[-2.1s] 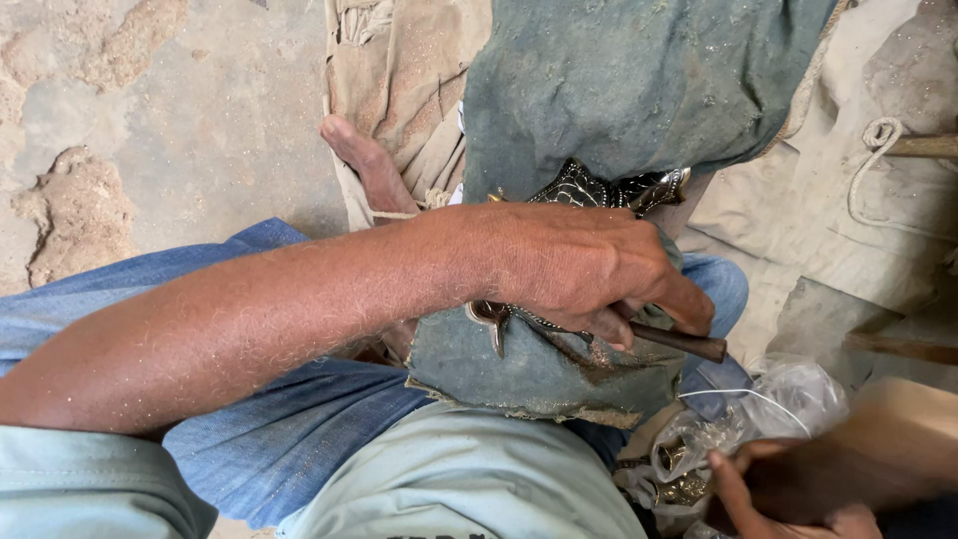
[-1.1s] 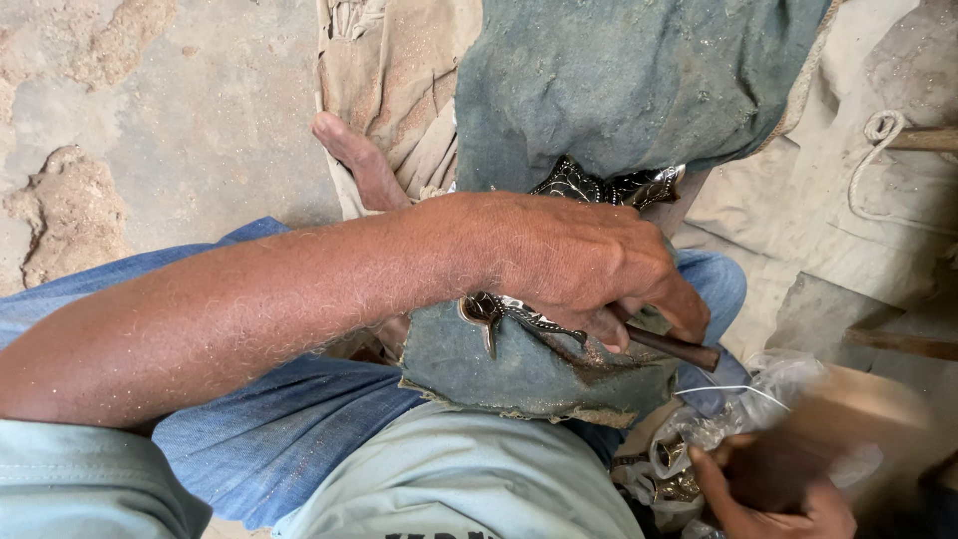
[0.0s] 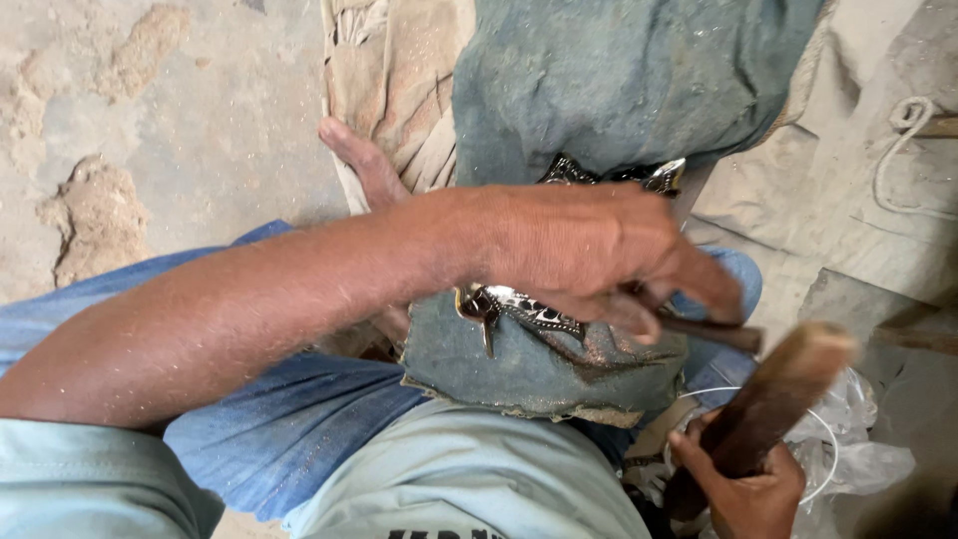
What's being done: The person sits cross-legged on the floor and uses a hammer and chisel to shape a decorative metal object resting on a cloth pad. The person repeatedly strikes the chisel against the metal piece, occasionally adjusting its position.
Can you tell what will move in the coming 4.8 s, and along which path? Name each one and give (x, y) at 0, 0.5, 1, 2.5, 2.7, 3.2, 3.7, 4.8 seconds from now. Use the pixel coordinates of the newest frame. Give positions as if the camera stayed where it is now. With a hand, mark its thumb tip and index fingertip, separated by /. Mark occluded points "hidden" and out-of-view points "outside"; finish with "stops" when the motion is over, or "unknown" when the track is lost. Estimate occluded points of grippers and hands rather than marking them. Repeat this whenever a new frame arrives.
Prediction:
steel chisel: (695, 328) (659, 316) (658, 315) (663, 325) (653, 324) (653, 331) (635, 217) (521, 213)
wooden mallet stick: (760, 412) (804, 425) (731, 392) (709, 383) (792, 402) (815, 457) (699, 366) (746, 176)
left hand: (651, 343)/(733, 316) (626, 339)/(714, 307) (618, 340)/(699, 301) (627, 352)/(720, 319) (624, 352)/(713, 325) (617, 352)/(701, 336) (617, 258)/(658, 185) (530, 249)/(515, 190)
right hand: (679, 439)/(705, 421) (683, 451)/(729, 410) (679, 471)/(703, 440) (643, 428)/(662, 406) (686, 433)/(719, 414) (714, 455)/(716, 445) (642, 414)/(658, 398) (826, 279)/(869, 227)

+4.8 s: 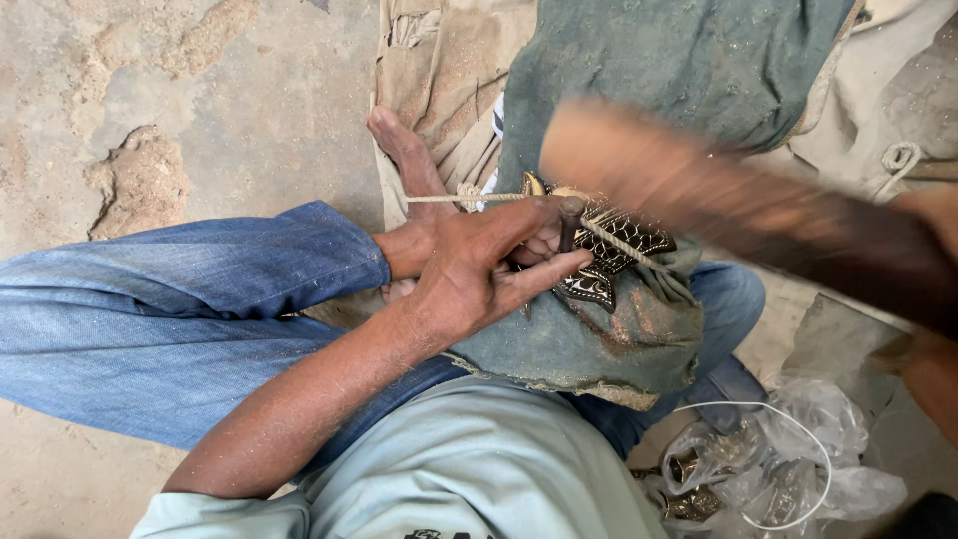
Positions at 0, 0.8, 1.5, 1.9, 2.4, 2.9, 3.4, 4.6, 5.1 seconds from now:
steel chisel: (569, 229) (577, 233) (570, 240) (573, 241) (599, 241) (599, 245) (587, 246) (661, 319) (648, 250)
wooden mallet stick: (771, 217) (845, 139) (764, 239) (810, 194) (897, 344) (919, 293) (920, 343) (801, 494) (838, 418)
left hand: (572, 264)/(566, 207) (578, 266)/(578, 206) (578, 267)/(575, 227) (575, 274)/(584, 221) (586, 282)/(614, 222) (576, 284)/(602, 217) (568, 283)/(592, 228) (628, 327)/(694, 318) (633, 284)/(665, 221)
right hand: (841, 318)/(884, 274) (830, 333)/(868, 303) (859, 332)/(891, 312) (838, 323)/(867, 312) (826, 337)/(842, 330) (828, 345)/(847, 329) (837, 348)/(867, 335) (708, 438)/(714, 429) (751, 430)/(802, 395)

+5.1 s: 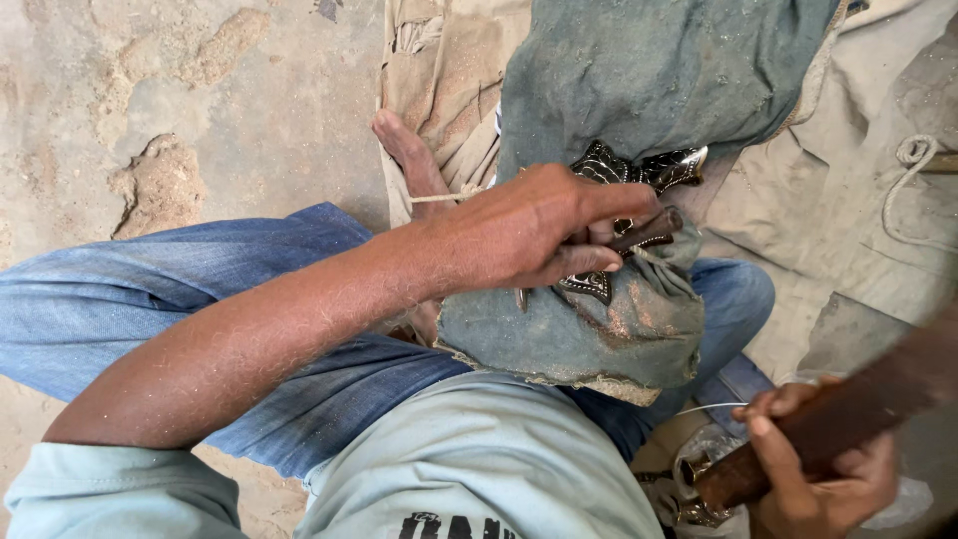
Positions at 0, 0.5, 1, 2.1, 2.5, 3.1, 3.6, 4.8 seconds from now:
steel chisel: (641, 235) (644, 248) (655, 231) (656, 249) (656, 256) (660, 272) (661, 286) (668, 300)
wooden mallet stick: (846, 412) (875, 400) (880, 306) (876, 286) (906, 313) (883, 369) (789, 342) (887, 420)
left hand: (625, 271)/(657, 206) (629, 282)/(665, 234) (612, 258)/(654, 197) (633, 283)/(675, 224) (628, 294)/(673, 240) (632, 304)/(692, 250) (624, 312)/(700, 260) (632, 318)/(709, 283)
right hand: (755, 425)/(808, 388) (798, 375)/(870, 343) (768, 364)/(807, 342) (807, 355)/(842, 322) (801, 357)/(837, 333) (782, 372)/(813, 365) (783, 378)/(797, 372) (774, 385)/(812, 387)

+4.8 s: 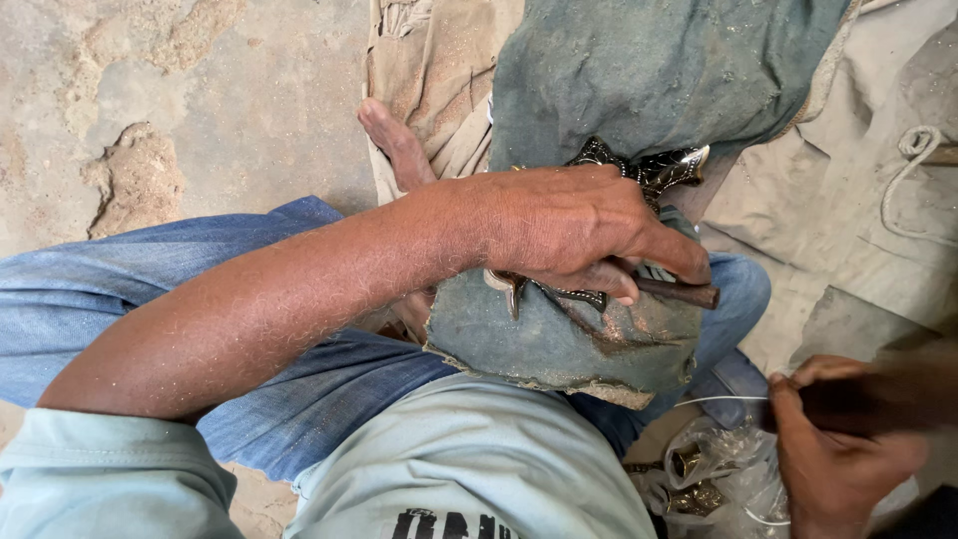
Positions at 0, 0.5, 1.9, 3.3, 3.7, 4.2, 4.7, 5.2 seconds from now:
steel chisel: (668, 289) (674, 282) (652, 280) (651, 296) (647, 302) (653, 300) (654, 304) (652, 291)
wooden mallet stick: (876, 401) (853, 406) (849, 370) (864, 439) (864, 444) (861, 453) (874, 430) (853, 432)
left hand: (632, 307)/(708, 271) (641, 310)/(726, 270) (616, 306)/(698, 257) (610, 317)/(697, 289) (608, 320)/(701, 296) (597, 310)/(681, 293) (602, 313)/(685, 294) (614, 311)/(701, 275)
right hand: (767, 371)/(804, 371) (750, 386)/(793, 384) (733, 391)/(756, 386) (738, 387)/(763, 392) (736, 398)/(774, 401) (729, 394)/(761, 395) (721, 398)/(747, 401) (735, 387)/(765, 393)

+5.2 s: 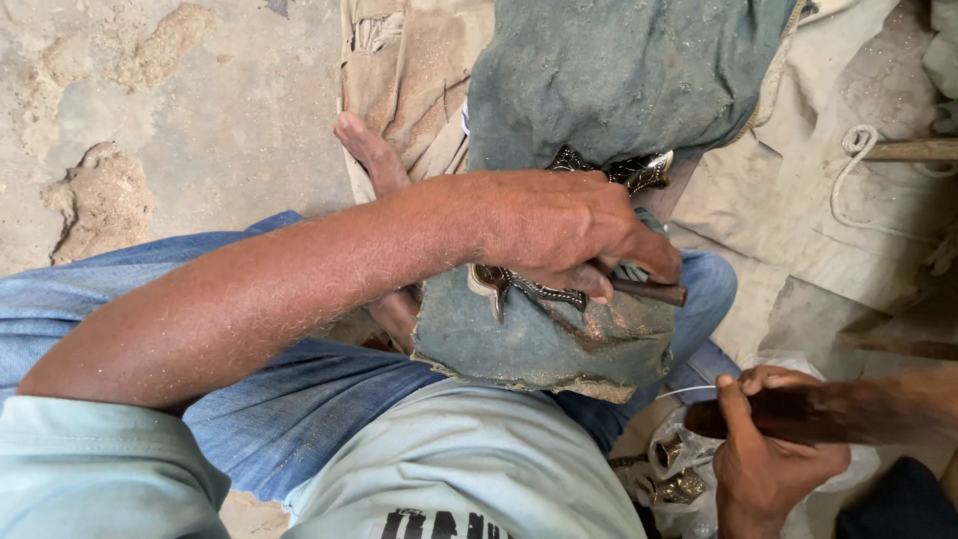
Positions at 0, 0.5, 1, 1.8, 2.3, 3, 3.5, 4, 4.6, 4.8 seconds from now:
steel chisel: (641, 289) (637, 268) (620, 245) (614, 254) (604, 254) hidden hidden hidden (605, 309) (617, 245)
wooden mallet stick: (835, 413) (768, 350) (833, 298) (742, 303) (731, 304) (642, 425) hidden hidden hidden (637, 355)
engraved black and brass ornament: (587, 166) (587, 166) (587, 166) (587, 166) (587, 166) (555, 216) (618, 252) (611, 254) (659, 263) (633, 238)
left hand: (606, 310)/(686, 272) (616, 300)/(679, 255) (599, 279)/(648, 227) (589, 278)/(644, 229) (583, 277)/(634, 235) (445, 279)/(481, 242) (598, 379)/(637, 332) (579, 382)/(633, 336) (630, 318)/(674, 291) (625, 260)/(625, 231)
right hand: (724, 377)/(752, 381) (690, 374)/(716, 358) (757, 346)/(781, 337) (748, 343)/(779, 333) (735, 350)/(766, 334) (649, 347)/(668, 319) (578, 403)/(646, 330) (606, 355)/(619, 314) (583, 299)/(579, 270) (635, 336)/(659, 304)

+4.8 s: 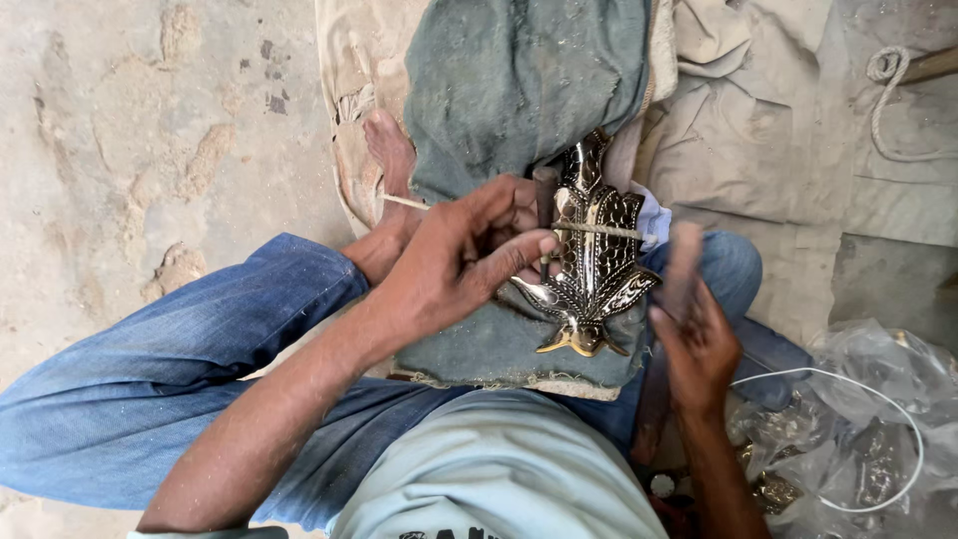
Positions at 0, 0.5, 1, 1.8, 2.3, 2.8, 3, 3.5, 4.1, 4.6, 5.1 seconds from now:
steel chisel: (543, 237) (551, 258) (595, 288) (599, 292) (593, 297) (594, 290) (587, 288) (592, 234) (594, 237) (604, 256) (371, 113)
wooden mallet stick: (666, 337) (794, 354) (868, 363) (850, 372) (770, 377) (907, 457) (768, 366) (876, 386) (852, 230) (881, 232) (711, 387)
left hand: (552, 249)/(551, 221) (566, 288)/(587, 234) (570, 316)/(624, 268) (567, 319)/(620, 273) (569, 319)/(620, 272) (567, 315)/(613, 274) (570, 307)/(613, 256) (583, 273)/(603, 219) (584, 277)/(609, 213) (589, 290)/(620, 225) (383, 152)/(393, 150)
right hand: (659, 318)/(681, 281) (756, 386)/(774, 332) (743, 423)/(797, 392) (750, 428)/(796, 403) (752, 429)/(797, 401) (782, 405)/(819, 413) (738, 437)/(775, 405) (746, 432)/(783, 380) (787, 326)/(818, 298) (788, 333)/(823, 269) (681, 418)/(725, 332)

